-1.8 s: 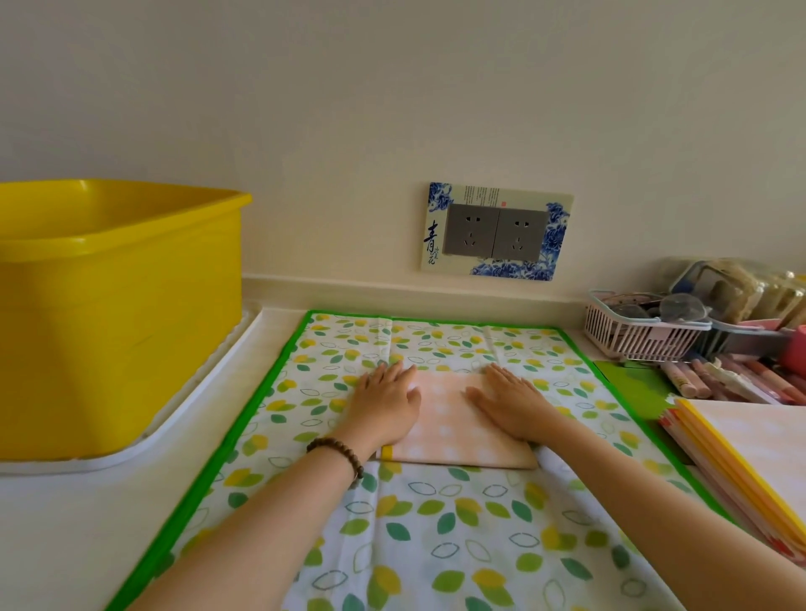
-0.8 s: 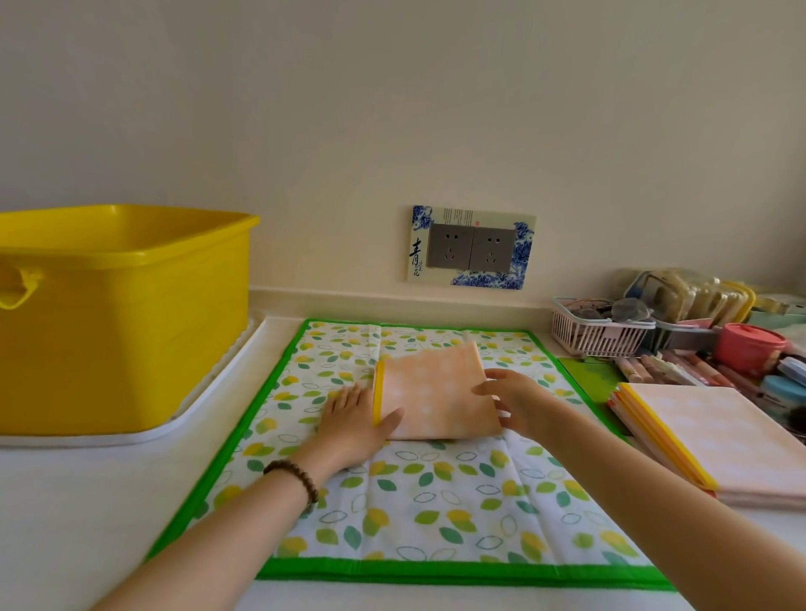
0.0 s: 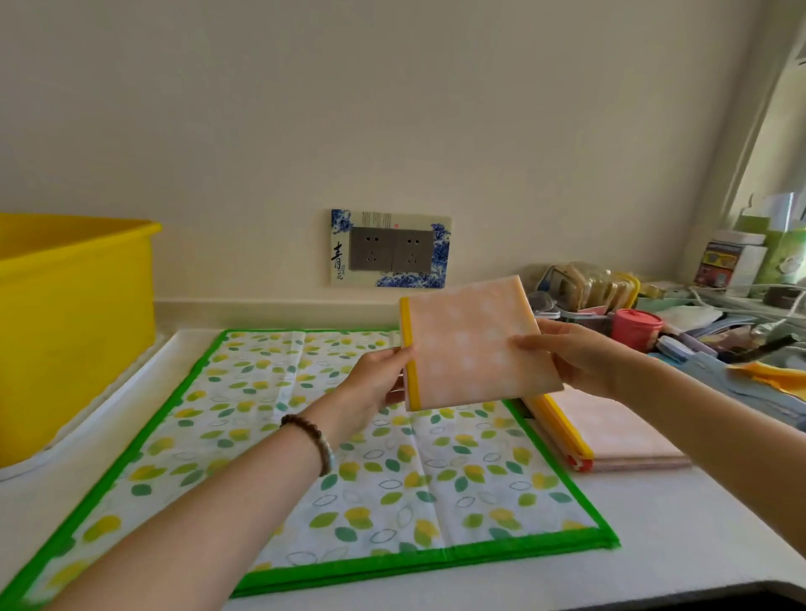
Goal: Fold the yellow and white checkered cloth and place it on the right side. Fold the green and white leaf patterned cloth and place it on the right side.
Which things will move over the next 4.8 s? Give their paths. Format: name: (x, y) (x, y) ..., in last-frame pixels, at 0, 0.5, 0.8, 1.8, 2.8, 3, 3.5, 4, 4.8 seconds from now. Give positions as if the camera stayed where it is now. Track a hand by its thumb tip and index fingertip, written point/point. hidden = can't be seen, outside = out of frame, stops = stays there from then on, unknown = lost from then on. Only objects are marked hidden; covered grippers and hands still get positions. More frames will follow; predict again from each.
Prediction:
yellow and white checkered cloth: (476, 344) (622, 379) (612, 397) (602, 404) stops
green and white leaf patterned cloth: (340, 416) (340, 416) (340, 416) (340, 416) (340, 416) (328, 426) (327, 424) (349, 414) (346, 397)
left hand: (417, 345)/(425, 356) (569, 378)/(567, 386) (563, 394)/(556, 398) (483, 389)/(469, 390) (282, 589)/(318, 508) (284, 568)/(312, 521) (282, 506)/(286, 521) (296, 405)/(289, 413) (329, 425)/(325, 403)
right hand: (512, 342)/(501, 330) (654, 375)/(652, 366) (647, 397)/(646, 388) (543, 369)/(539, 350) (334, 580)/(315, 517) (337, 562)/(317, 529) (406, 502)/(393, 510) (401, 410)/(406, 413) (385, 388)/(389, 389)

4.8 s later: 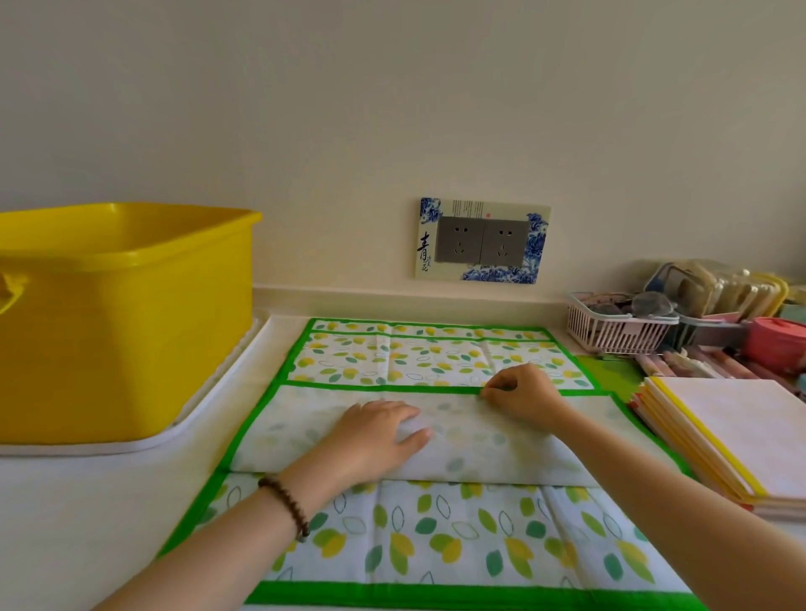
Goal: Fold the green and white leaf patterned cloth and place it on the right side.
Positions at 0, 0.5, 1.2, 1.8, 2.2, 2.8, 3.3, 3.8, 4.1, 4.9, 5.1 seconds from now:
green and white leaf patterned cloth: (438, 397) (440, 393) (442, 399) (442, 399) (442, 399) (442, 399) (442, 399) (443, 403) (440, 412) (467, 433) (467, 431)
left hand: (431, 427)/(420, 402) (427, 435)/(417, 400) (435, 448)/(415, 402) (452, 476)/(432, 410) (444, 475)/(428, 411) (345, 464)/(342, 409) (404, 480)/(415, 444) (385, 448)/(389, 448) (383, 425)/(364, 453) (426, 400)/(433, 368) (444, 440)/(441, 398)
right hand: (481, 391)/(483, 391) (433, 407)/(430, 393) (544, 425)/(546, 398) (469, 432)/(462, 401) (451, 442)/(443, 407) (451, 442)/(443, 408) (452, 442)/(444, 408) (463, 465)/(444, 433) (517, 460)/(496, 444) (529, 411)/(537, 413) (521, 409)/(524, 409)

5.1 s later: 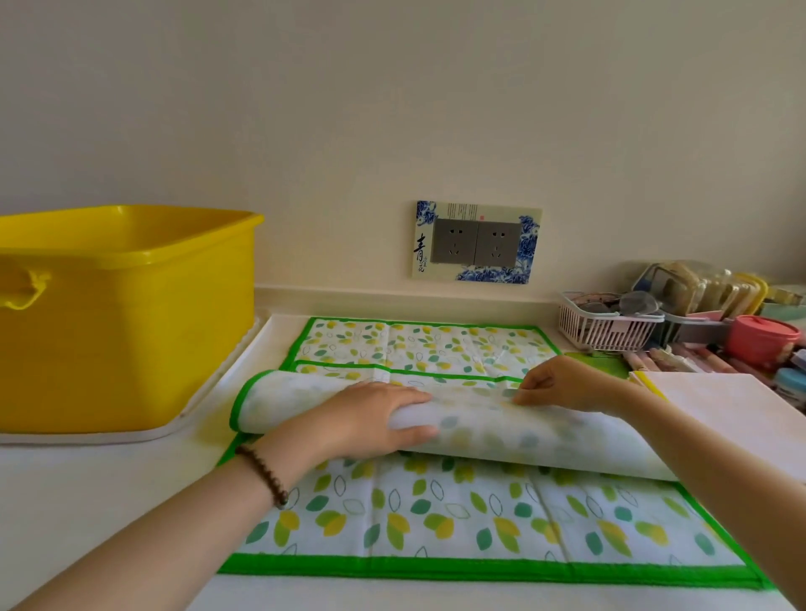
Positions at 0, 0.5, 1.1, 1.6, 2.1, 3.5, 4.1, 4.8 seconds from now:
green and white leaf patterned cloth: (460, 422) (449, 415) (447, 410) (439, 410) (439, 410) (439, 410) (440, 408) (444, 403)
left hand: (437, 428)/(435, 391) (432, 414)/(423, 387) (428, 415)/(419, 383) (432, 419)/(418, 383) (431, 419)/(418, 383) (371, 433)/(371, 390) (399, 404)/(387, 369) (410, 383)/(407, 364)
right hand: (511, 401)/(514, 401) (496, 385)/(499, 384) (460, 374)/(455, 363) (449, 398)/(452, 377) (546, 408)/(551, 388) (440, 422)/(444, 390) (451, 427)/(449, 401) (483, 428)/(473, 418)

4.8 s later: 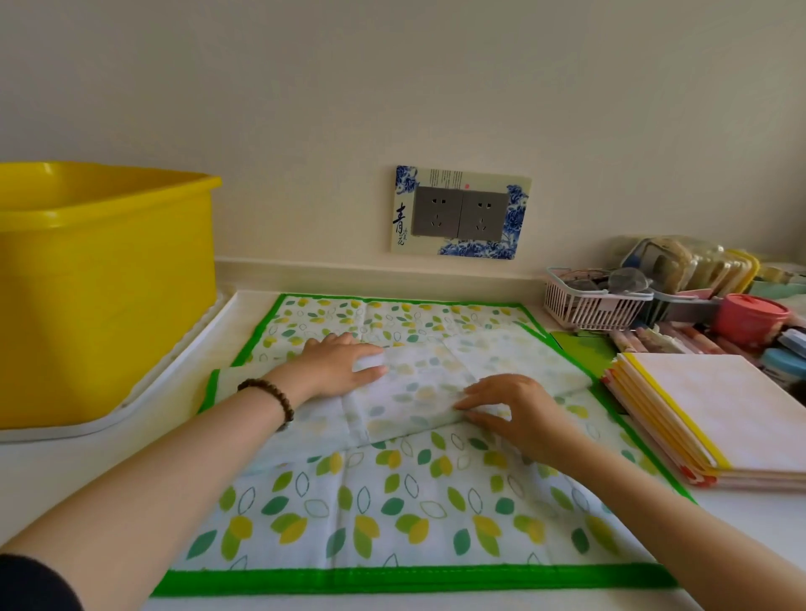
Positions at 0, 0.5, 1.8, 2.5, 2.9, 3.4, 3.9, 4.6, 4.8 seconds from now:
green and white leaf patterned cloth: (422, 387) (430, 411) (431, 415) (426, 395) (438, 373) (432, 375) stops
left hand: (385, 367)/(383, 345) (388, 406)/(373, 408) (369, 568)/(393, 428) (363, 406)/(390, 423) (388, 414)/(380, 393) (388, 409)/(397, 374) (421, 448)/(431, 417) (393, 444)/(412, 417) (378, 442)/(396, 417)
right hand: (463, 415)/(452, 405) (496, 385)/(481, 378) (526, 468)/(487, 437) (510, 445)/(490, 431) (497, 388)/(494, 404) (480, 388)/(492, 403) (456, 400)/(448, 370) (506, 463)/(477, 414) (503, 459)/(481, 416)

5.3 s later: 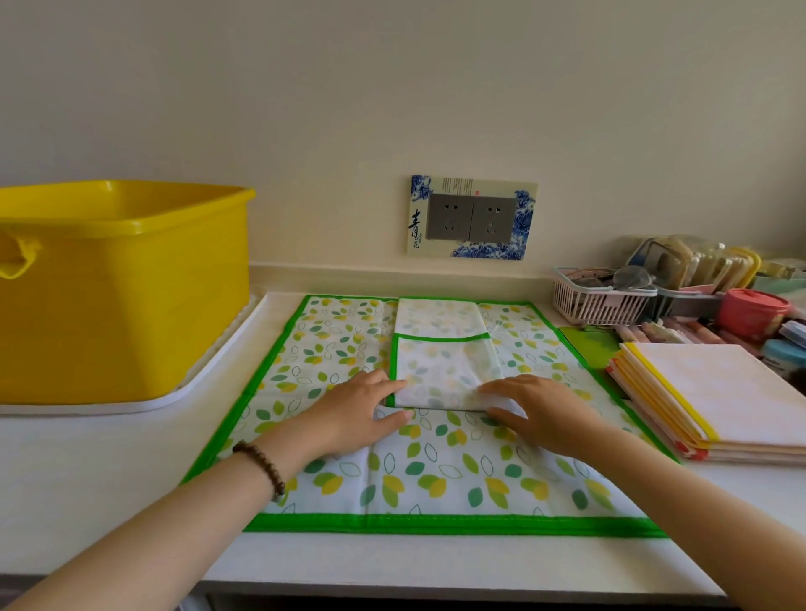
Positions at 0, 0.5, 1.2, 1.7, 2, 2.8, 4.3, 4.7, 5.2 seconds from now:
green and white leaf patterned cloth: (443, 358) (443, 360) (441, 419) (439, 407) (443, 354) (435, 366) (428, 368) stops
left hand: (412, 410)/(411, 375) (410, 420)/(415, 379) (360, 429)/(433, 419) (387, 435)/(411, 406) (395, 395)/(392, 393) (409, 362)/(407, 343) (406, 349)/(403, 330) stops
right hand: (486, 405)/(472, 384) (501, 403)/(480, 386) (517, 439)/(467, 420) (497, 433)/(472, 410) (483, 381)/(482, 388) (473, 380)/(488, 365) (449, 358)/(458, 338) (411, 346)/(408, 329) (446, 347)/(457, 329)

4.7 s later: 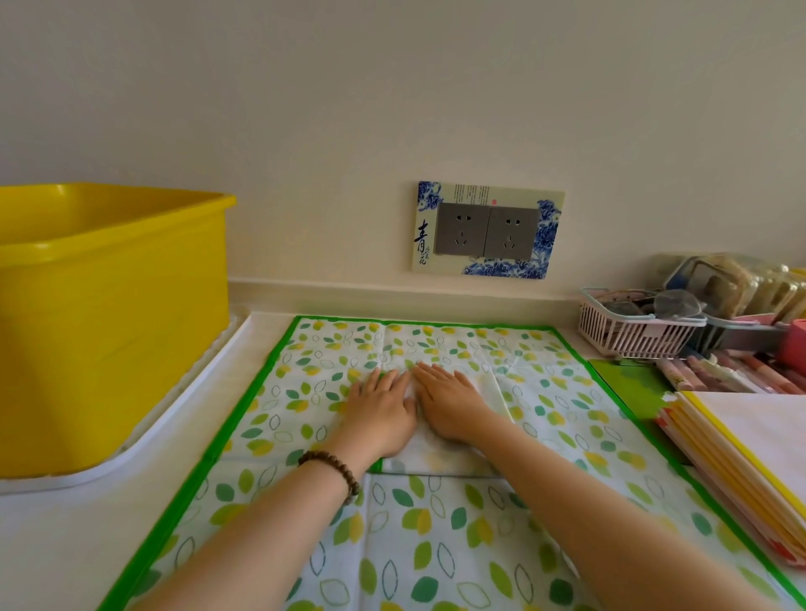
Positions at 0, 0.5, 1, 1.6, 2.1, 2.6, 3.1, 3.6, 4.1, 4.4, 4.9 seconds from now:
green and white leaf patterned cloth: (438, 438) (438, 438) (447, 423) (450, 417) (493, 377) (760, 387) outside outside outside stops
left hand: (412, 392)/(407, 363) (410, 391)/(406, 363) (411, 393)/(383, 364) (403, 427)/(369, 386) (425, 369)/(414, 366) (630, 371)/(624, 367) (762, 435)/(752, 427) (750, 449)/(722, 433) (712, 427)/(671, 413) (611, 430)/(565, 399) (451, 560)/(429, 465)
right hand: (417, 386)/(413, 362) (459, 389)/(471, 362) (482, 391)/(503, 374) (487, 404)/(486, 389) (535, 372)/(536, 326) (789, 383)/(767, 339) outside outside outside (682, 413)/(668, 363) (493, 564)/(480, 475)

